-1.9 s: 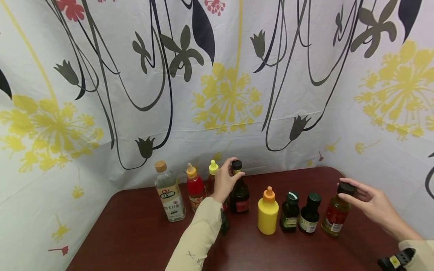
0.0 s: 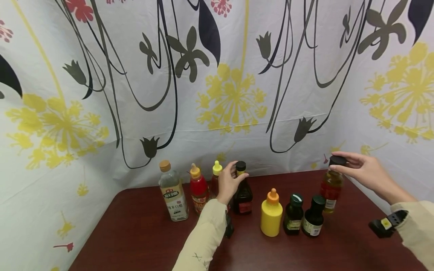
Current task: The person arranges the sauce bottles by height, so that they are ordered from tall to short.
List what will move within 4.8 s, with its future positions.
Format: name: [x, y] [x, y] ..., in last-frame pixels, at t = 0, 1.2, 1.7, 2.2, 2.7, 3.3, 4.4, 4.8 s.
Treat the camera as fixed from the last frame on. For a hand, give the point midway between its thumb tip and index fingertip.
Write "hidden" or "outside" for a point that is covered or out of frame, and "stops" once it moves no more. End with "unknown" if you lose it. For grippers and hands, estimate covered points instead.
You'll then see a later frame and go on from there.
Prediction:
amber oil bottle with red label and black cap: [332, 186] [275, 181] [265, 187] [262, 191] stops
right hand: [337, 160] [274, 161] [265, 168] [263, 172] [262, 170] [265, 167] [273, 185] [271, 191]

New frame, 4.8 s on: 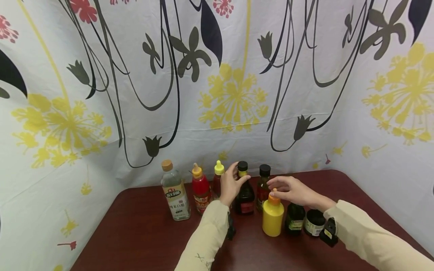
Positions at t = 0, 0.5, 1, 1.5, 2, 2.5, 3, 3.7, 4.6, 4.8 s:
yellow squeeze bottle with orange cap: [273, 215] [273, 215] [272, 214] [273, 215] [275, 206] [279, 200] [282, 193] [282, 193] [282, 201] [280, 196]
right hand: [273, 189] [273, 197] [274, 197] [274, 198] [278, 189] [281, 183] [285, 176] stops

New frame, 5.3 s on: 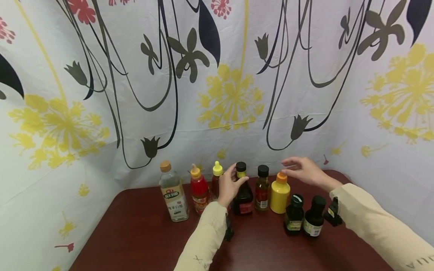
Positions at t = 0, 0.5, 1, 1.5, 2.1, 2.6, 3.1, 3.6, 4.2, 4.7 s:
small dark green bottle with green cap: [294, 216] [294, 216] [294, 216] [294, 216] [292, 216] [293, 212] [294, 209] [296, 201] [300, 191] [300, 191]
right hand: [286, 167] [294, 173] [293, 188] [293, 196] [292, 201] [292, 199] [294, 193] [297, 185] [301, 175] [301, 176]

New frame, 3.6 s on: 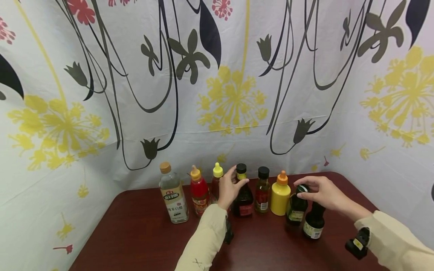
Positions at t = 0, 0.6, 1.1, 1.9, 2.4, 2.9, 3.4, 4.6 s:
small dark green bottle with green cap: [297, 207] [302, 196] stops
right hand: [299, 190] [304, 180] [303, 181] [301, 182] [301, 181] [304, 177] [307, 172] [315, 200]

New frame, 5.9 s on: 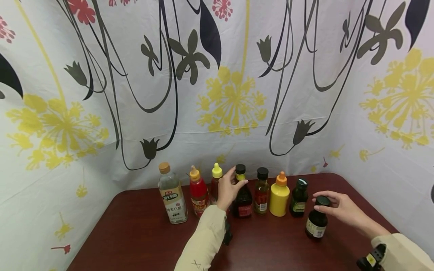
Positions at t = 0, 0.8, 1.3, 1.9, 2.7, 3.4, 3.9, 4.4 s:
short dark bottle with white label and black cap: [317, 218] [323, 205] [322, 202] [317, 199] stops
right hand: [318, 200] [322, 187] [321, 184] [317, 181] [316, 180] [317, 180] [317, 180] [323, 188]

